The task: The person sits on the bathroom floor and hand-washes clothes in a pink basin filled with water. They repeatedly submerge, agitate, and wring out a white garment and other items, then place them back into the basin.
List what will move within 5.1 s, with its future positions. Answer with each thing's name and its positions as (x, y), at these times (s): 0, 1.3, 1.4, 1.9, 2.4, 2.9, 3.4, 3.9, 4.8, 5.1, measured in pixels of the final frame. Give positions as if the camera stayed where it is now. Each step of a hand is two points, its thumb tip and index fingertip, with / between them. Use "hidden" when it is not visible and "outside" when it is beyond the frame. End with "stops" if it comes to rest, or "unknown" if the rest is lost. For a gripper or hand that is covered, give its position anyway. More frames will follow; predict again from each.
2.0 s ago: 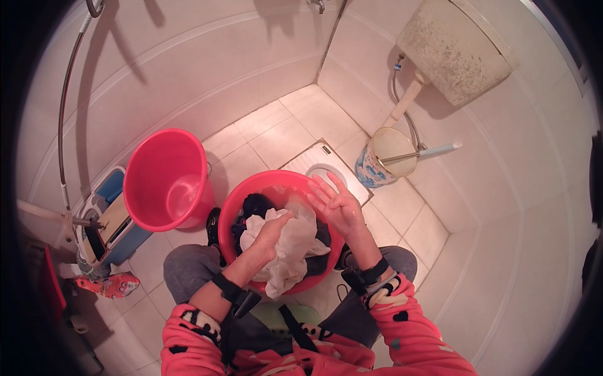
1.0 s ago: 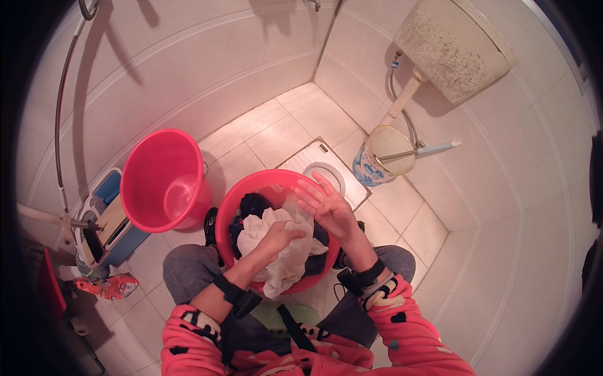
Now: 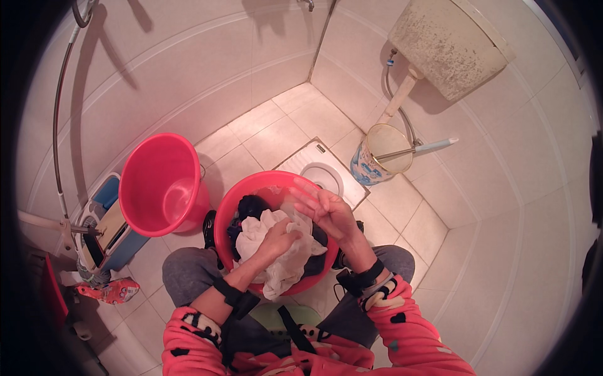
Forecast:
right hand: (318, 207)/(329, 211) (340, 194)/(351, 204) (341, 193)/(351, 203) (342, 189)/(332, 165) (332, 205)/(334, 161) (330, 207)/(330, 161) (332, 196)/(342, 202) stops

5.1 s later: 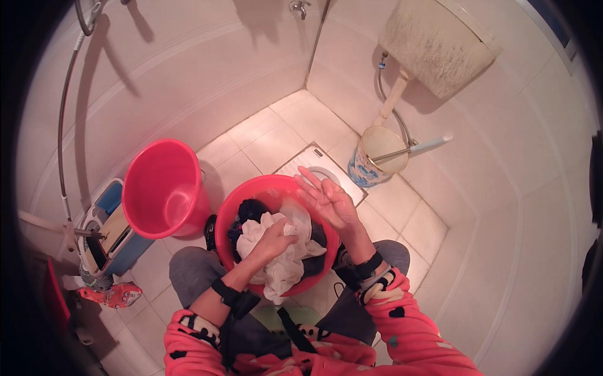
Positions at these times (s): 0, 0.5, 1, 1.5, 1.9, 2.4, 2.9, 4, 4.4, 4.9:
left hand: (295, 238)/(294, 228) (272, 232)/(272, 218) (286, 220)/(283, 222) (290, 231)/(285, 224) (289, 234)/(283, 226) (286, 231)/(285, 221) (286, 229)/(284, 222) (264, 212)/(276, 217) (269, 218)/(280, 223) (269, 217)/(278, 225)
right hand: (324, 189)/(333, 198) (332, 201)/(340, 214) (329, 205)/(337, 211) (327, 203)/(335, 210) (327, 204)/(335, 210) (324, 207)/(320, 199) (318, 206)/(305, 190) (275, 214)/(282, 218) (273, 218)/(280, 212) (278, 222)/(279, 205)

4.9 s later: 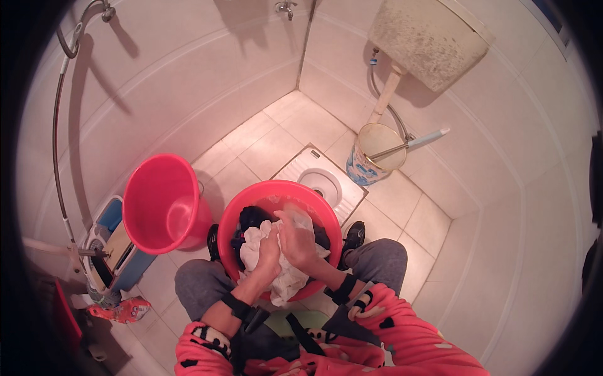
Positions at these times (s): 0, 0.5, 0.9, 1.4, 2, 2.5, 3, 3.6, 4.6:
left hand: (270, 225)/(279, 232) (265, 227)/(276, 228) (267, 227)/(276, 227) (264, 226)/(275, 224) (282, 236)/(292, 239) (267, 228)/(278, 228) (263, 217)/(275, 221) (273, 232)/(287, 235) (270, 230)/(281, 232)
right hand: (278, 231)/(278, 213) (274, 239)/(271, 220) (274, 236)/(273, 216) (271, 245)/(268, 223) (280, 231)/(288, 205) (274, 241)/(272, 218) (283, 223)/(281, 223) (273, 226)/(278, 223) (276, 234)/(275, 219)

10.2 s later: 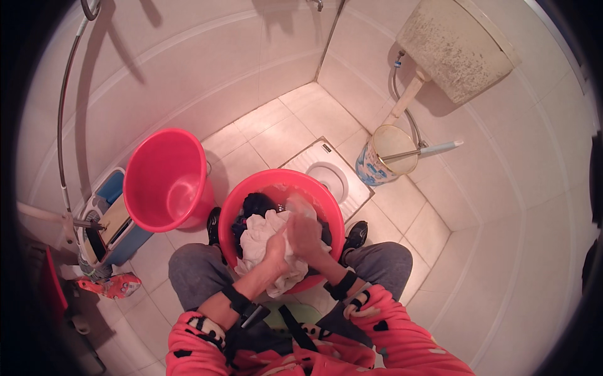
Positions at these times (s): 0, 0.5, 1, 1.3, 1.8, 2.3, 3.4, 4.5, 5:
white garment: (275, 248) (276, 248) (281, 249) (281, 249) (281, 249) (280, 250) (285, 256) (280, 245) (288, 244)
left hand: (282, 221)/(295, 225) (281, 217)/(290, 221) (267, 204)/(276, 211) (266, 206)/(275, 220) (271, 216)/(286, 229) (270, 219)/(283, 223) (285, 213)/(298, 219) (255, 179)/(270, 184) (271, 190)/(288, 197)
right hand: (285, 223)/(287, 205) (292, 209)/(294, 202) (288, 223)/(290, 212) (266, 254)/(274, 249) (270, 243)/(277, 242) (274, 235)/(281, 236) (305, 212)/(309, 211) (278, 207)/(282, 194) (275, 199)/(280, 190)

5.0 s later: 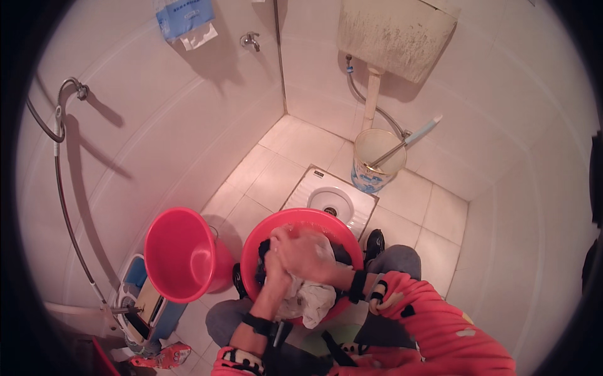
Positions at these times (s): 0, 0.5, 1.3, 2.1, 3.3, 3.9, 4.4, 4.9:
left hand: (272, 237)/(289, 238) (268, 238)/(285, 235) (280, 242)/(296, 238) (276, 246)/(288, 245) (274, 245)/(289, 240) (283, 246)/(296, 246) stops
right hand: (276, 246)/(277, 236) (273, 260)/(270, 249) (279, 256)/(279, 240) (278, 258)/(279, 241) (276, 257)/(277, 239) (284, 242)/(287, 225) (284, 245)/(286, 229) (280, 258)/(280, 239)

